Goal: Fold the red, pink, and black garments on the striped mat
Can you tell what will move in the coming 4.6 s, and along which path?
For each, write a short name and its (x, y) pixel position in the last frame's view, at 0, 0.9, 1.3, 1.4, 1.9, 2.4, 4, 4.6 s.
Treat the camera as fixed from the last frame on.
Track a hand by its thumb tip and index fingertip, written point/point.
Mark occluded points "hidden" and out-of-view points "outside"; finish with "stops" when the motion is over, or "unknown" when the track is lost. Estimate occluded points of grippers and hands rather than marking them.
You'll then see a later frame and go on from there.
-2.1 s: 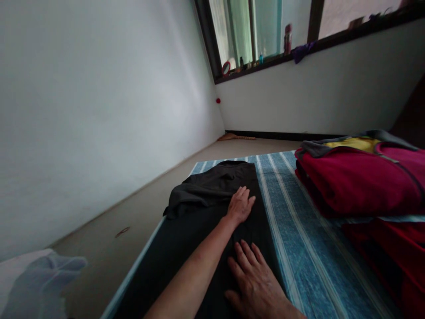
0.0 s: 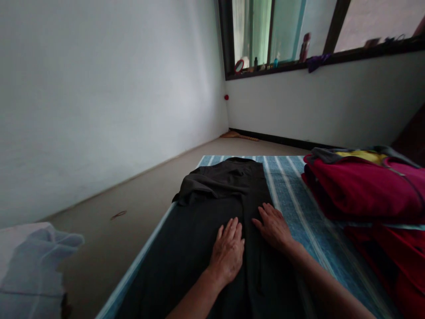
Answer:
black shirt: (216, 232) (216, 232) (216, 232) (216, 232) (216, 232) (216, 232) hidden (216, 211)
left hand: (241, 241)/(243, 225) (232, 220)/(220, 207) (210, 212)/(211, 201) (211, 213)/(211, 201) (210, 214)/(209, 201) (208, 208)/(205, 202) unknown
right hand: (254, 220)/(258, 209) (256, 221)/(259, 209) (256, 221)/(260, 209) (256, 221)/(260, 209) (256, 222)/(260, 209) (256, 223)/(259, 211) (255, 222)/(257, 210) (240, 205)/(238, 203)

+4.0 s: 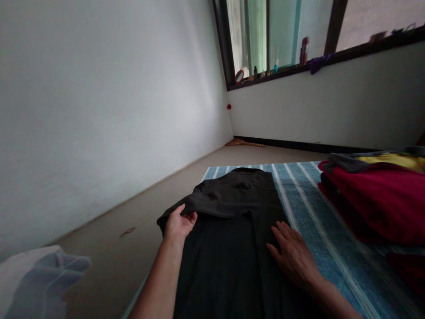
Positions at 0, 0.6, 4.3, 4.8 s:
black shirt: hidden (224, 244) (233, 231) (233, 232)
right hand: (270, 245)/(272, 229) (251, 224)/(249, 221) (257, 174)/(259, 176) (256, 174)/(258, 175)

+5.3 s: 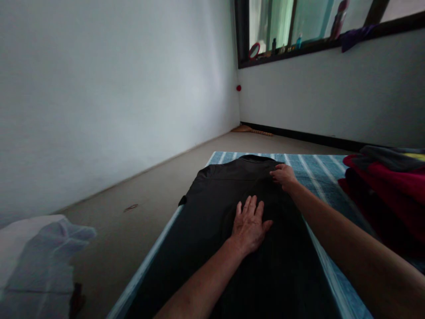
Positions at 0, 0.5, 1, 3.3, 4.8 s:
left hand: (272, 221)/(262, 203) (269, 223)/(259, 201) (274, 224)/(260, 200) outside outside
right hand: (270, 166)/(271, 166) (269, 175)/(271, 174) (272, 197)/(278, 181) (248, 207)/(257, 191) outside

